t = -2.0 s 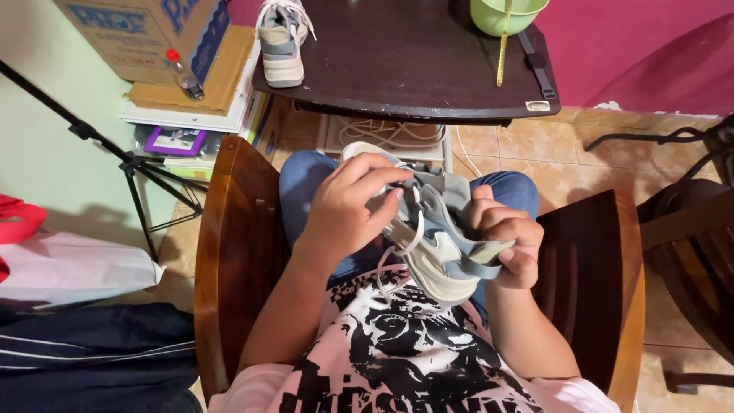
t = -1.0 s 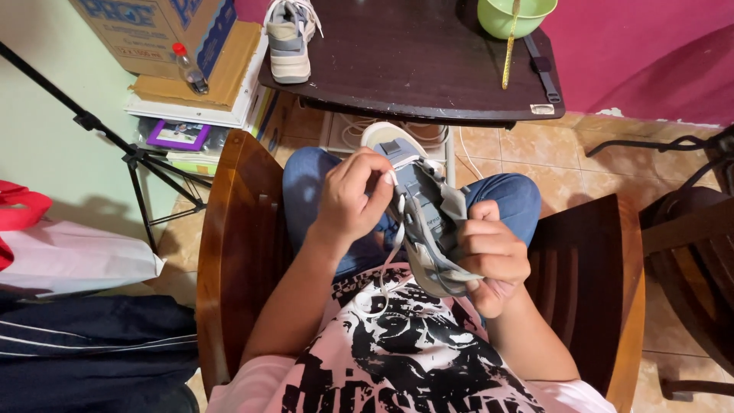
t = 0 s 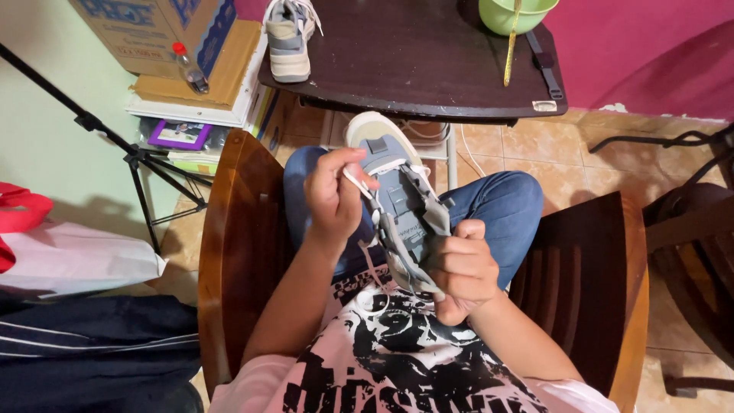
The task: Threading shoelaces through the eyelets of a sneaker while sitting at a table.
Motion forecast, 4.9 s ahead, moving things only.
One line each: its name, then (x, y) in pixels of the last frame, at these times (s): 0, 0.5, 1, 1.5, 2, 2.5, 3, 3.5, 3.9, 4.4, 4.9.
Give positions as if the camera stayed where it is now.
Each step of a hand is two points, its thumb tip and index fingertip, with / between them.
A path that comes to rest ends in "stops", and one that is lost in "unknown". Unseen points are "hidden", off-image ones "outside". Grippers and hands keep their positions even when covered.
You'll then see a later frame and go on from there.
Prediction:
grey and white sneaker: (401, 204) (407, 199) (408, 197) (400, 202) (395, 203) (407, 197) (417, 200) (447, 208) (441, 213) (423, 193) (420, 201)
white shoelace: (362, 186) (360, 167) (391, 155) (386, 159) (383, 168) (342, 179) (389, 178) (341, 183) (384, 183) (365, 225) (389, 184)
left hand: (352, 165)/(363, 156) (350, 142)/(336, 124) (386, 179)/(384, 181) (385, 177)/(381, 181) (370, 174)/(345, 195) (284, 121)/(270, 138) (380, 171)/(381, 181) (259, 123)/(268, 143) (401, 190)/(395, 155) (382, 164)/(384, 163) (383, 164)/(382, 161)
right hand: (434, 294)/(430, 286) (442, 282)/(437, 276) (435, 275)/(431, 269) (429, 276)/(427, 272) (429, 276)/(427, 271) (439, 272)/(436, 266) (461, 263)/(454, 257) (529, 272)/(511, 260) (510, 277)/(493, 269) (464, 288)/(455, 280) (460, 288)/(451, 276)

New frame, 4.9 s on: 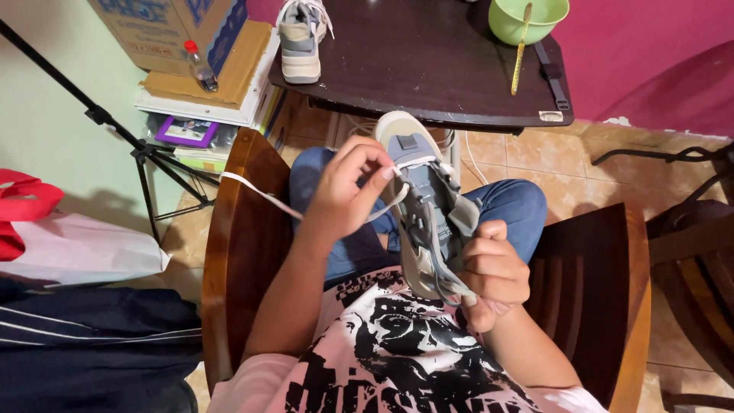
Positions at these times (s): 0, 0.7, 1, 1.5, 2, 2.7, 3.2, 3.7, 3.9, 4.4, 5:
grey and white sneaker: (427, 206) (424, 199) (401, 205) (416, 210) (415, 212) (416, 212) (422, 217) (416, 212) (415, 213) (444, 101) (421, 43)
white shoelace: (396, 189) (395, 191) (352, 184) (369, 181) (350, 165) (349, 177) (387, 199) (314, 169) (284, 185) (347, 140) (390, 17)
left hand: (391, 169)/(390, 166) (393, 171)/(394, 168) (334, 150)/(323, 140) (378, 183)/(389, 164) (307, 123)/(318, 125) (316, 129)/(319, 132) (389, 191)/(399, 174) (247, 113)/(247, 117) (185, 133)/(184, 134) (287, 96)/(294, 91) outside
right hand: (465, 295)/(455, 283) (458, 301)/(448, 289) (453, 311)/(440, 299) (459, 294)/(448, 285) (464, 293)/(454, 283) (471, 295)/(458, 285) (473, 293)/(460, 283) (471, 290)/(461, 282) (471, 290)/(461, 282) (447, 154)/(449, 158) (424, 81)/(424, 93)

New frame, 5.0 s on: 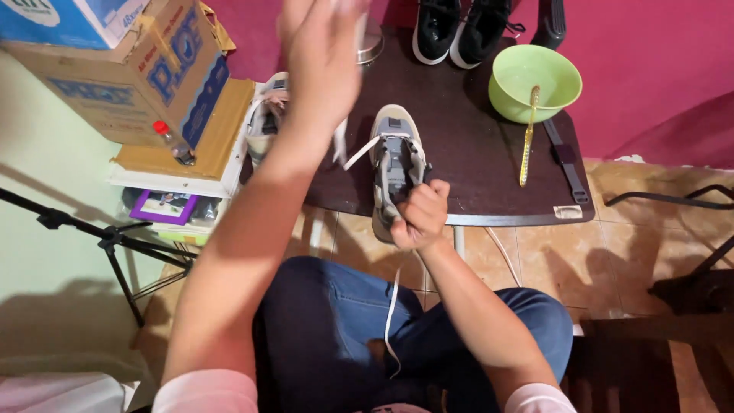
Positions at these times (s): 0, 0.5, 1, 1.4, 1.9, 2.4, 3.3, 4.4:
grey and white sneaker: (397, 166) (409, 149) (396, 158) (389, 154) (382, 153) (387, 157) (392, 164) (391, 172)
white shoelace: (356, 155) (473, 181) (405, 130) (410, 133) (403, 168) (426, 165) (466, 197) (464, 167)
left hand: (343, 6)/outside (553, 244)/(550, 252) (387, 150)/(371, 121) (369, 155)/(368, 127) (365, 170)/(372, 150) (370, 166)/(368, 143) (394, 144)/(402, 145) (391, 154)/(401, 155)
right hand: (402, 213)/(404, 218) (401, 189)/(403, 177) (424, 151)/(432, 122) (433, 139)/(427, 139) (433, 189)/(428, 188) (457, 193)/(451, 193) (530, 260)/(517, 260) (598, 157)/(585, 154)

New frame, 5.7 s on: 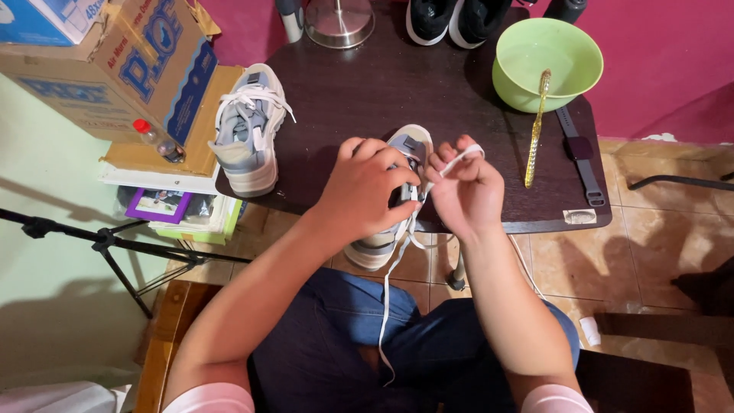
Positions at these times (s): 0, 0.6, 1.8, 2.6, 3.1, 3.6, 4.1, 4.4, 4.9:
white shoelace: (436, 178) (438, 159) (433, 169) (427, 164) stops
left hand: (415, 202)/(412, 184) (425, 179)/(417, 171) (415, 176)/(412, 173) (399, 203)/(399, 184) stops
right hand: (458, 178)/(460, 145) (450, 147)/(454, 130) (422, 176)/(419, 164) (411, 169)/(414, 159) (413, 167)/(417, 162) (416, 168)/(420, 166) stops

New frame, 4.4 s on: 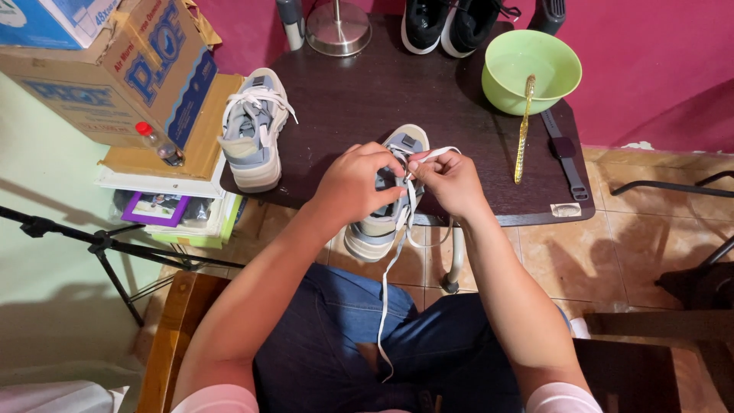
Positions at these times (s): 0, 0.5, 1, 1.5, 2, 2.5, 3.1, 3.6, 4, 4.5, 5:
white shoelace: (422, 159) (425, 159) (422, 159) (422, 164) (417, 164) (417, 174) (333, 255) (297, 330) (390, 272) (409, 221) (466, 212)
left hand: (400, 193)/(399, 176) (399, 193)/(397, 175) (400, 194)/(398, 177) (400, 194)/(398, 176) (397, 192)/(397, 178) (395, 172)/(390, 174) (158, 362)/(268, 307) outside (358, 211)/(360, 201) (389, 163)/(398, 161) (378, 182)/(380, 136)
right hand: (411, 163)/(415, 161) (413, 161)/(419, 163) (410, 163)/(413, 159) (404, 168)/(412, 169) (398, 171)/(406, 172) (411, 181)/(411, 185) (358, 233)/(373, 214) (356, 236)/(372, 212) (424, 224)/(434, 208) (405, 228)/(424, 201) (490, 231)/(490, 212)

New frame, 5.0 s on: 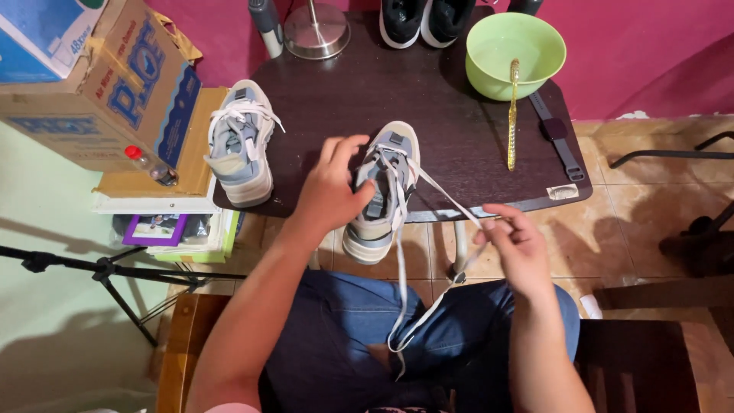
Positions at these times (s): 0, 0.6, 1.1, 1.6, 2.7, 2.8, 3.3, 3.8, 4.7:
grey and white sneaker: (383, 190) (368, 162) (357, 208) (341, 197) (355, 198) (355, 201) (352, 210) (359, 217) (358, 199)
white shoelace: (459, 209) (365, 235) (262, 267) (215, 195) (275, 203) (272, 190) (287, 207) (304, 191) (304, 186)
left hand: (370, 185)/(367, 138) (370, 198)/(371, 179) (379, 207)/(363, 184) (272, 189)/(279, 174) (283, 182)/(314, 194) (278, 166)/(309, 179) (308, 161)/(334, 165) (342, 164)/(349, 157) (353, 182)/(351, 180)
right hand: (488, 222)/(486, 203) (262, 251)/(214, 228) outside (284, 302)/(255, 297) (355, 196)/(365, 192) (352, 201)/(358, 193) (351, 198)/(364, 217) (348, 192)/(369, 181) (367, 211)/(380, 202)

